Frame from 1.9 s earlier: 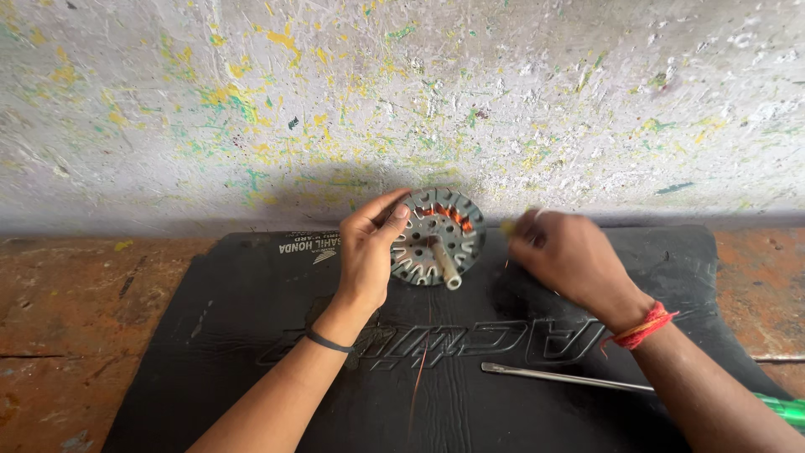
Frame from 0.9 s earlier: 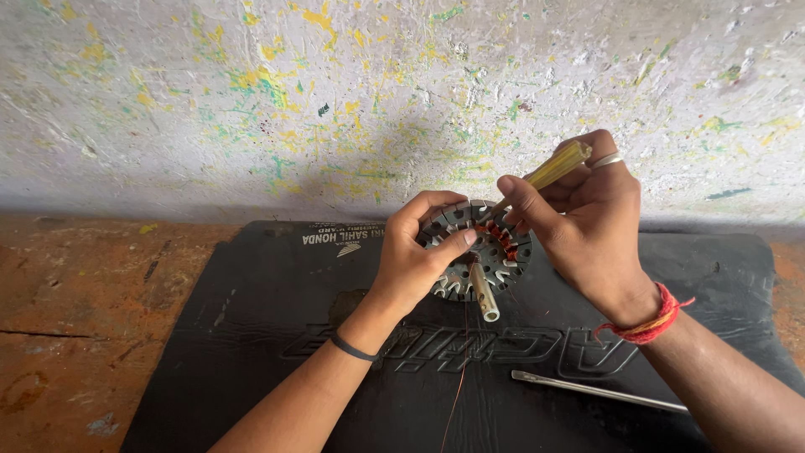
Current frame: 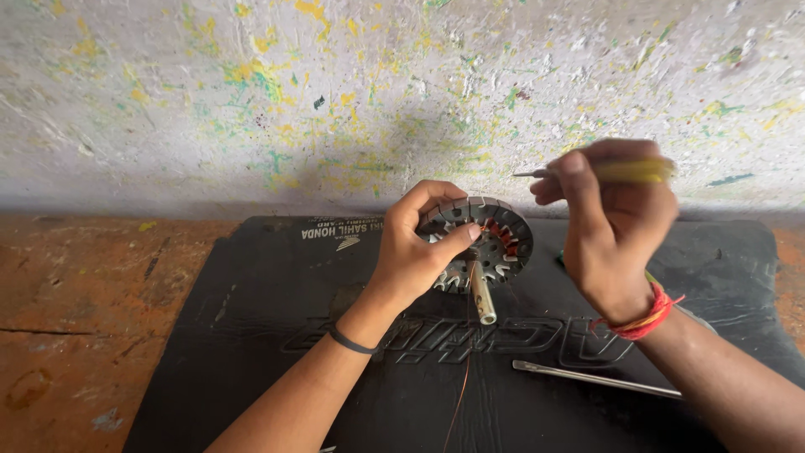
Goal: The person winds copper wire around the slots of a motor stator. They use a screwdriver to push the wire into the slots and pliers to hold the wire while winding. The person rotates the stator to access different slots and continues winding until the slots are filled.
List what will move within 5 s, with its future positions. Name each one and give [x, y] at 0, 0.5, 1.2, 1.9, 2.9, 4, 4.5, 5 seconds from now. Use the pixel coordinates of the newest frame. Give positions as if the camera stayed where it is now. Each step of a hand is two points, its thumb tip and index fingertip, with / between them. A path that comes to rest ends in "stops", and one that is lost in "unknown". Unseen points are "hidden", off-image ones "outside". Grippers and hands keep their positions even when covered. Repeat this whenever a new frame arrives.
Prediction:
motor stator: [475, 247] [462, 261] [427, 287] [428, 279] [414, 276] [464, 258] [460, 258] [469, 262]
small yellow screwdriver: [604, 171] [548, 205] [506, 247] [499, 233] [514, 207] [535, 171] [535, 196] [525, 182]
left hand: [475, 230]/[463, 201] [444, 204]/[451, 211] [437, 217]/[455, 218] [426, 204]/[441, 209] [405, 206]/[391, 216] [465, 228]/[474, 201] [464, 232]/[471, 198] [476, 236]/[478, 203]
right hand: [565, 162]/[561, 166] [512, 205]/[516, 203] [471, 269]/[486, 229] [462, 249]/[484, 222] [488, 210]/[502, 196] [503, 182]/[542, 168] [492, 201]/[507, 194] [490, 199]/[496, 195]

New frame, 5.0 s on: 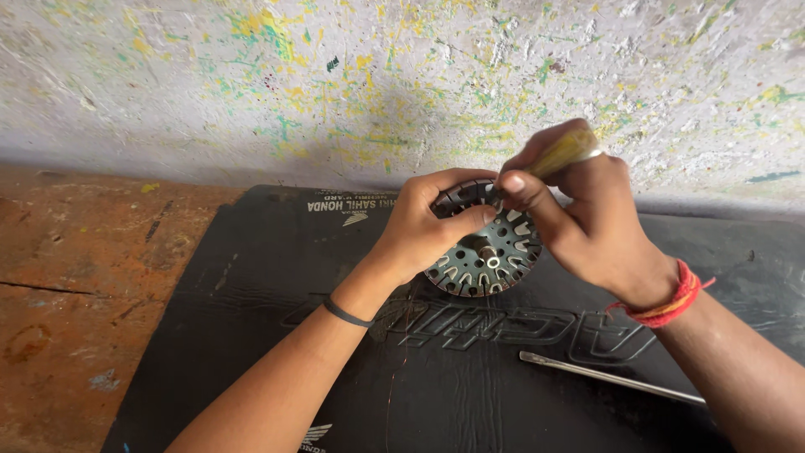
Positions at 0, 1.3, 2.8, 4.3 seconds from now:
small yellow screwdriver: [551, 159] [522, 234] [534, 242] [554, 236]
left hand: [492, 215]/[497, 181] [484, 206]/[496, 179] [483, 206]/[491, 183] [470, 200]/[486, 178]
right hand: [512, 175]/[518, 171] [504, 220]/[514, 202] [504, 223]/[500, 175] [514, 219]/[515, 192]

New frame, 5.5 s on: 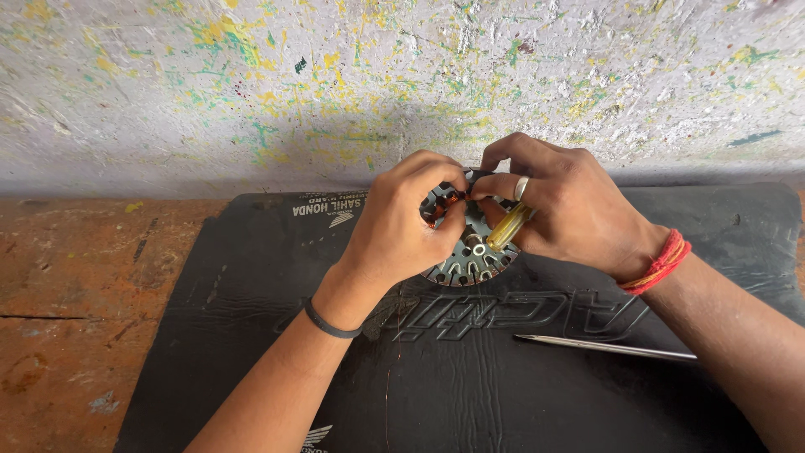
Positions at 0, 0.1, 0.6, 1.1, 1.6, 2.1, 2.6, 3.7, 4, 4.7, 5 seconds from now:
motor stator: [469, 232] [469, 232] [467, 230] [468, 231] [471, 230] [468, 227] [462, 231] [496, 215] [477, 213] [482, 220] [496, 229]
small yellow screwdriver: [508, 226] [504, 223] [492, 229] [514, 236] [513, 238] [512, 222] [532, 272] stops
copper wire: [391, 367] [391, 367] [391, 367] [391, 367] [391, 367] [391, 367] [391, 367] [391, 367] [534, 368] [541, 345] [542, 333]
left hand: [462, 202]/[460, 185] [461, 201]/[462, 186] [457, 207]/[463, 185] [465, 200]/[464, 187] [469, 203]/[470, 192] [461, 199]/[464, 191] [444, 187]/[447, 171] [469, 198]/[468, 189] [461, 181]/[466, 160] [462, 205]/[484, 203] [485, 213]/[509, 192]
right hand: [490, 212]/[478, 194] [484, 213]/[478, 192] [477, 211]/[475, 190] [491, 215]/[485, 194] [489, 209]/[489, 192] [482, 205]/[485, 189] [506, 287]/[514, 230] [545, 211]/[536, 174] [501, 226]/[510, 221] [524, 200]/[518, 199] [524, 195]/[523, 186]

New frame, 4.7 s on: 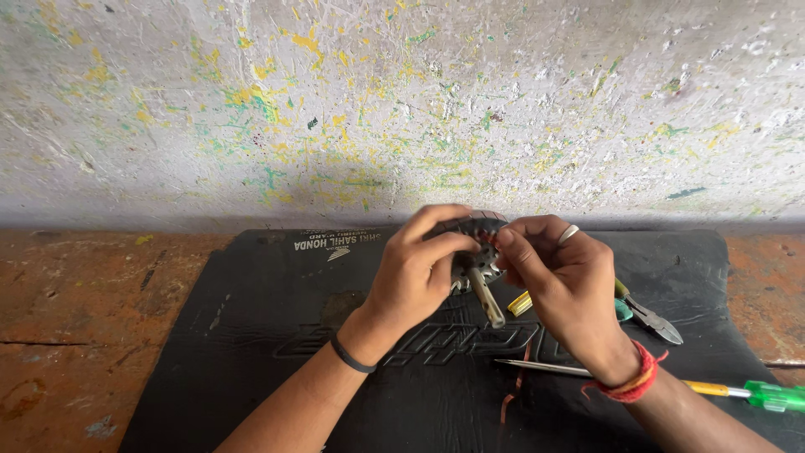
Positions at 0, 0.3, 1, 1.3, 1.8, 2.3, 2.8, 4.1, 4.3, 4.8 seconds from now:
motor stator: [470, 258] [483, 266] [474, 263] [474, 263] [474, 258] [467, 256] [464, 251] stops
copper wire: [521, 371] [522, 361] [485, 364] [500, 355] [492, 360] [511, 360] [523, 377] [514, 369] stops
left hand: [453, 244]/[472, 243] [473, 252]/[495, 235] [476, 252]/[469, 218] [475, 248]/[475, 223] [475, 255]/[469, 224] [461, 249]/[458, 230] [453, 240]/[452, 216] [441, 237]/[438, 193] [437, 233]/[433, 197] [452, 231]/[441, 197]
right hand: [507, 241]/[503, 239] [508, 236]/[507, 228] [496, 256]/[502, 246] [500, 243]/[504, 236] [495, 251]/[502, 239] [498, 261]/[494, 252] [487, 283]/[485, 277] [495, 273]/[494, 275] [495, 272]/[496, 277] [496, 279]/[498, 282]

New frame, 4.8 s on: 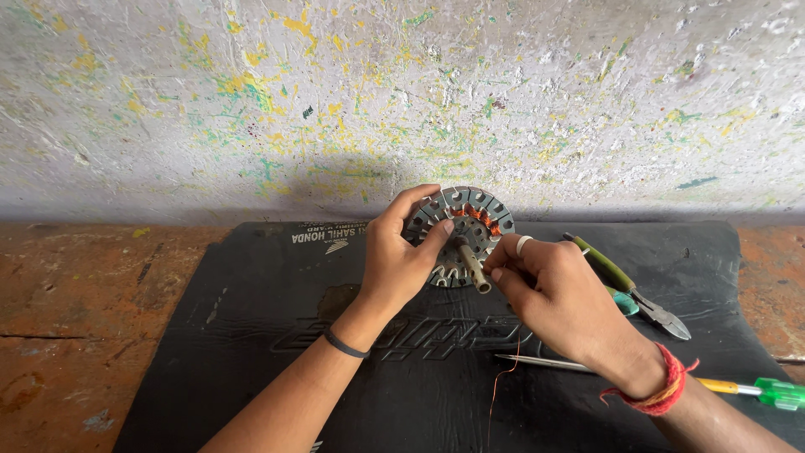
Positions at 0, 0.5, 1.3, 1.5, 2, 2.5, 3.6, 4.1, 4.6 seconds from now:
motor stator: [459, 238] [458, 239] [458, 240] [461, 242] [462, 243] [462, 241] [486, 255] [477, 251] [473, 247]
copper wire: [513, 365] [513, 370] [447, 327] [446, 341] [445, 359] [446, 349] [522, 355] [508, 356] [496, 357]
left hand: [450, 223]/[440, 188] [456, 220]/[443, 190] [454, 221]/[445, 195] [458, 223]/[448, 196] [460, 224]/[451, 198] [448, 226]/[453, 196] [477, 243]/[504, 218] [460, 233]/[474, 201] [465, 227]/[466, 201]
right hand: [494, 271]/[497, 275] [492, 280]/[489, 282] [460, 409]/[461, 411] [450, 446]/[457, 450] outside [464, 301]/[483, 313] [514, 222]/[512, 208] [503, 242]/[510, 238] [498, 238]/[500, 230]

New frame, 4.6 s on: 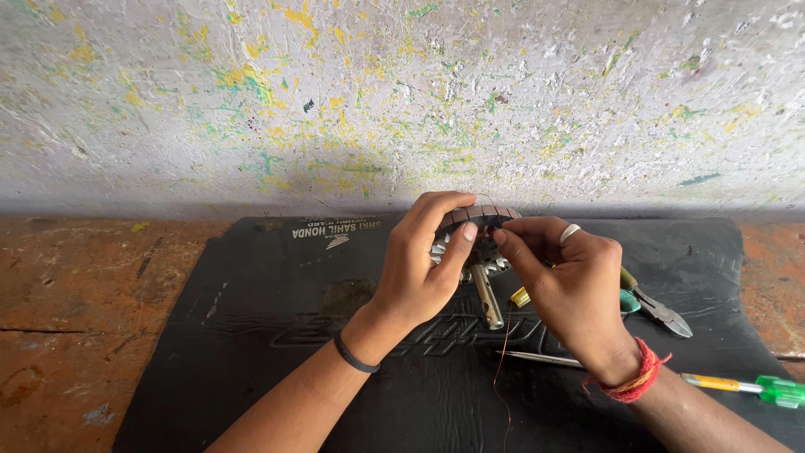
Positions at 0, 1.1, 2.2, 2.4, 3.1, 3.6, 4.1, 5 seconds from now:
motor stator: [479, 247] [478, 248] [480, 249] [478, 250] [474, 242] [476, 241] [459, 233] [464, 236]
copper wire: [502, 359] [496, 357] [491, 368] [485, 368] [512, 366] [517, 384] [503, 405] [448, 354]
left hand: [471, 225]/[472, 199] [472, 239]/[468, 215] [469, 241]/[471, 220] [473, 242]/[472, 222] [470, 224]/[460, 186] [474, 223]/[470, 192] [447, 205]/[441, 179] [454, 209]/[448, 182]
right hand: [504, 237]/[507, 228] [497, 244]/[501, 236] [490, 256]/[490, 242] [486, 260]/[486, 247] [494, 274]/[491, 269] [485, 291]/[492, 290] [473, 344]/[473, 344] outside

